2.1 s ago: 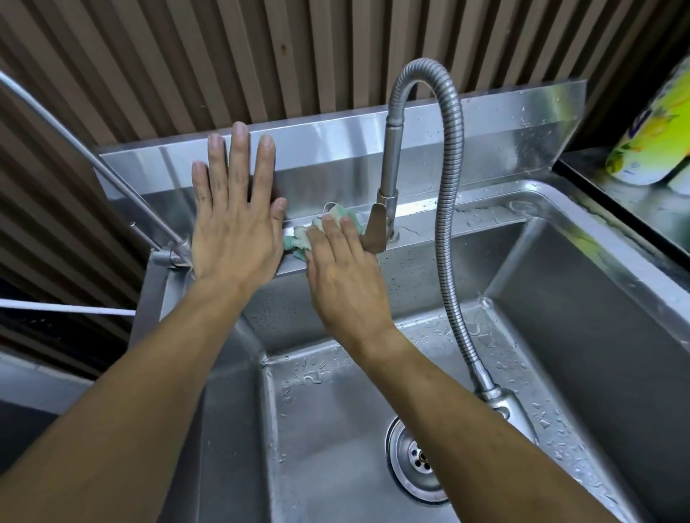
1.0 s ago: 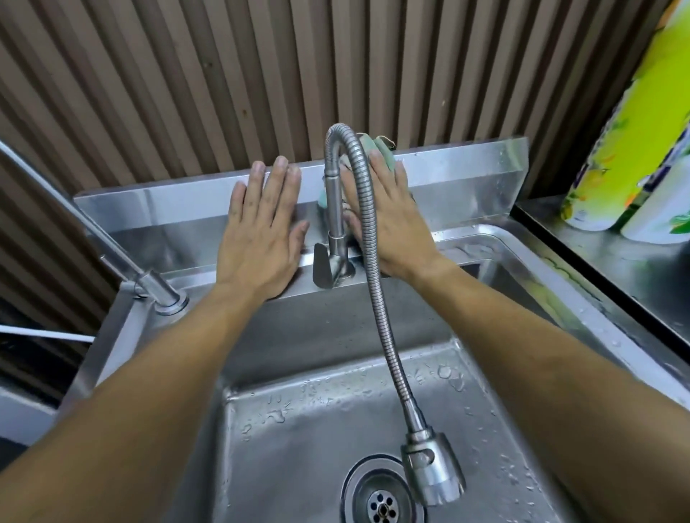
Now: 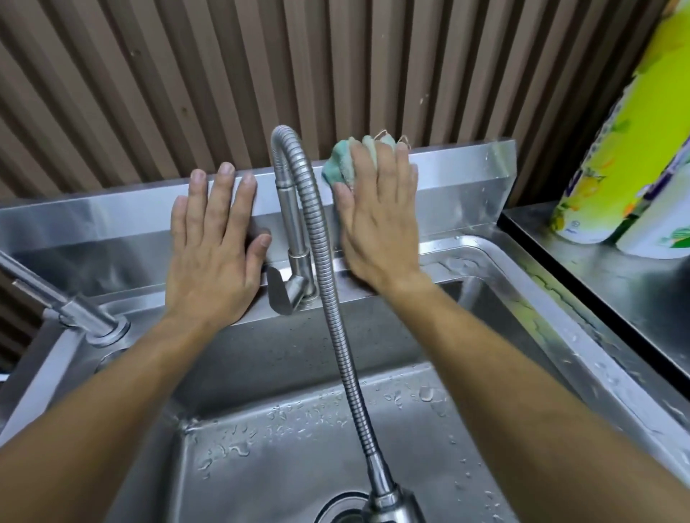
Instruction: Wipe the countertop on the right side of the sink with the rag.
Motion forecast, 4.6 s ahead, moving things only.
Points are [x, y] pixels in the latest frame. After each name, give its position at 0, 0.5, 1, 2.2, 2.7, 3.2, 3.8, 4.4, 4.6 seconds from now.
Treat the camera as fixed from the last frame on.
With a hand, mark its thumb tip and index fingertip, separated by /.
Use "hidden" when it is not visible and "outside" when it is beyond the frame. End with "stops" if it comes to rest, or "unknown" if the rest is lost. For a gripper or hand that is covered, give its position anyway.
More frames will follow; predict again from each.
green rag: [361, 159] [392, 153] [374, 166] [324, 236] [334, 240] [344, 246] [316, 266] [350, 271] [342, 251]
left hand: [261, 234]/[239, 174] [261, 236]/[239, 174] [262, 234]/[240, 175] [243, 267]/[230, 187] [259, 282]/[239, 200] [263, 284]/[238, 200] [263, 284]/[240, 200] [262, 285]/[239, 199] [261, 286]/[246, 203]
right hand: [347, 186]/[357, 149] [374, 180]/[398, 139] [354, 195]/[378, 146] [339, 262]/[311, 215] unknown

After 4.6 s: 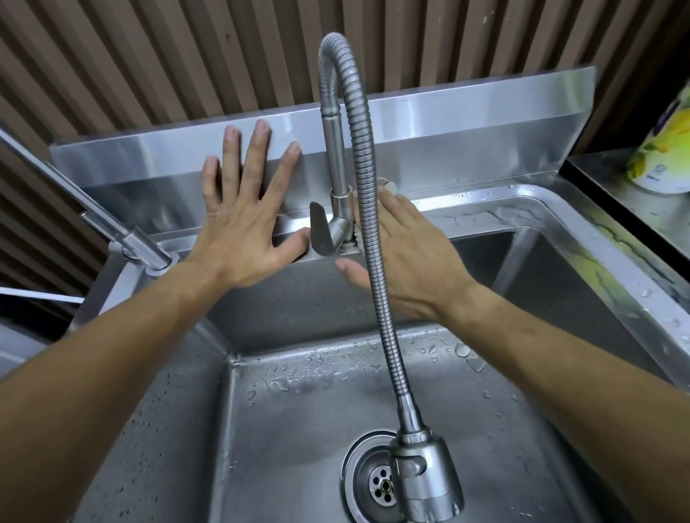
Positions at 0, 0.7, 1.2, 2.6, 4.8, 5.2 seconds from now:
green rag: [385, 194] [425, 194] [398, 191] [383, 170] hidden [550, 163]
right hand: [340, 257]/[355, 200] [418, 218]/[409, 197] [372, 219]/[364, 202] [361, 217]/[356, 211] unknown

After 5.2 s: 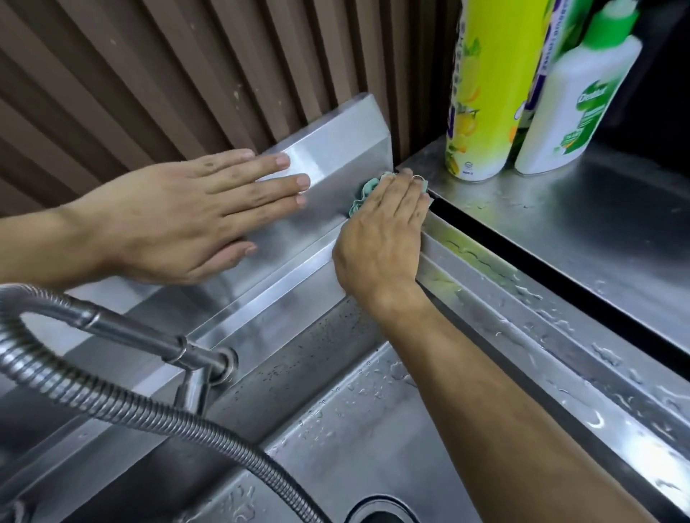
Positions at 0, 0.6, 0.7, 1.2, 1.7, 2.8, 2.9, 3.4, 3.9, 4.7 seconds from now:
green rag: [379, 192] [386, 192] [383, 194] [285, 274] [359, 231] [382, 210] [385, 206] [391, 215] [397, 217] [483, 262]
left hand: [257, 237]/[296, 180] [330, 215]/[372, 158] [328, 219]/[373, 164] [332, 206]/[370, 155] [334, 208]/[371, 155] [340, 214]/[384, 161] [350, 216]/[396, 164] [367, 207]/[388, 147] [360, 202]/[392, 150] [417, 257]/[441, 206]
right hand: [362, 218]/[404, 173] [357, 214]/[405, 175] [349, 214]/[399, 179] [251, 319]/[280, 264] [355, 253]/[366, 222] [362, 228]/[388, 187] [363, 224]/[392, 180] [367, 229]/[402, 188] [383, 232]/[411, 194] [451, 272]/[484, 233]

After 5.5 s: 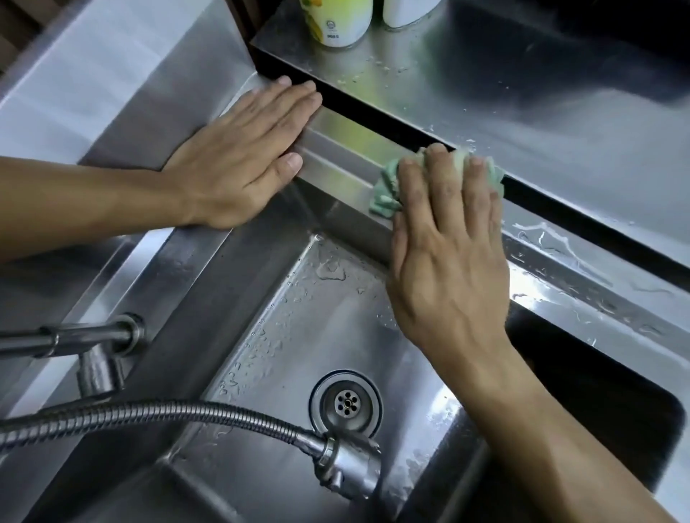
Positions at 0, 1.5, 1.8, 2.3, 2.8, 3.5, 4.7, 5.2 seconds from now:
green rag: [426, 183] [537, 239] [479, 202] [491, 201] [510, 237] [537, 248] outside outside
left hand: [298, 154]/[313, 92] [342, 201]/[379, 132] [413, 200]/[448, 141] [414, 201]/[451, 139] [341, 175]/[354, 93] [323, 166]/[348, 102] [522, 273]/[559, 208] [619, 326]/[639, 250]
right hand: [405, 214]/[420, 160] [520, 274]/[539, 216] [467, 235]/[481, 182] [458, 227]/[484, 179] [494, 279]/[506, 212] [509, 277]/[537, 221] [665, 349]/outside outside

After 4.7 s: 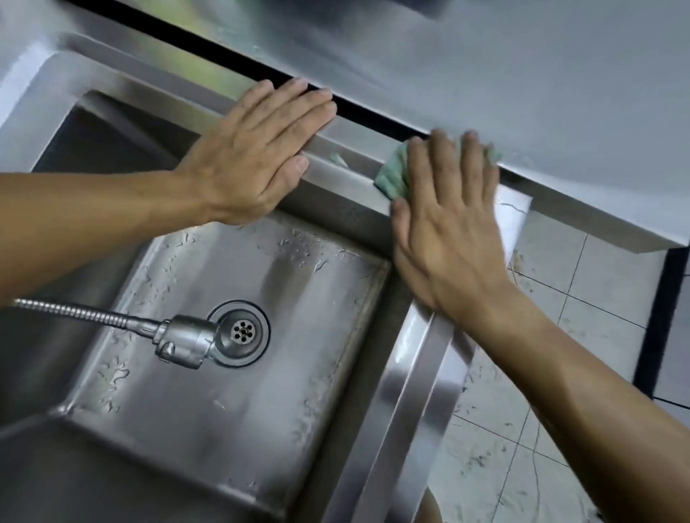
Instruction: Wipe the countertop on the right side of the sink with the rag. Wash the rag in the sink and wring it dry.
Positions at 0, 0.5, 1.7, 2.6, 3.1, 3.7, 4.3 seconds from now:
green rag: [426, 169] [466, 198] [458, 209] [425, 204] [239, 121] [86, 262] [67, 304]
left hand: [304, 154]/[326, 96] [375, 184]/[382, 121] [372, 183]/[375, 126] [272, 134]/[273, 77] [174, 131]/[145, 103] outside outside
right hand: [405, 195]/[426, 142] [472, 224]/[465, 157] [471, 234]/[452, 179] [433, 236]/[406, 185] [245, 151]/[230, 131] [93, 268]/[97, 271] [82, 309]/[76, 304]

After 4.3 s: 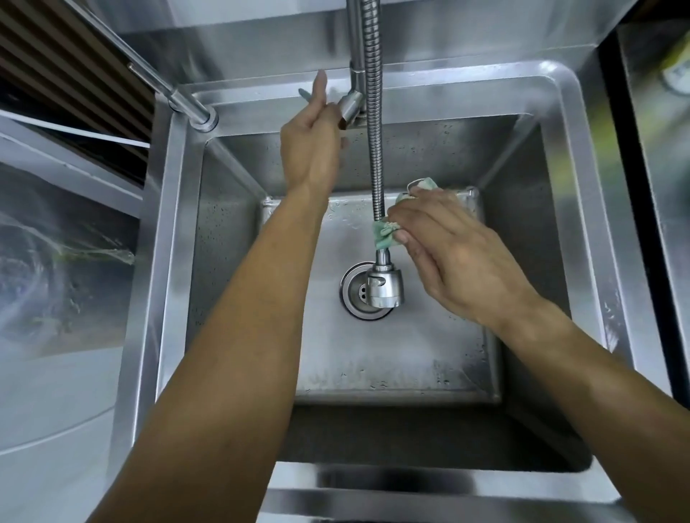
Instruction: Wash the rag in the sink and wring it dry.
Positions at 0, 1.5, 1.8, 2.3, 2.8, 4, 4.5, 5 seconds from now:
green rag: [399, 216] [377, 312] [382, 322] [379, 337] [377, 327] [363, 317] [361, 310] [366, 317]
metal faucet lever handle: [321, 106] [328, 116] [328, 116] [328, 116] [328, 116] [321, 107] [337, 105] [331, 112]
left hand: [330, 109]/[322, 77] [376, 300]/[375, 279] [374, 319]/[379, 302] [379, 328]/[380, 318] [360, 312]/[370, 301] [345, 110]/[330, 117] [347, 131]/[328, 106] [348, 320]/[360, 300]
right hand: [404, 230]/[397, 217] [391, 305]/[382, 290] [398, 319]/[385, 305] [388, 324]/[374, 317] [392, 311]/[377, 302] [379, 298]/[359, 292] [381, 289]/[362, 282] [385, 301]/[367, 271]

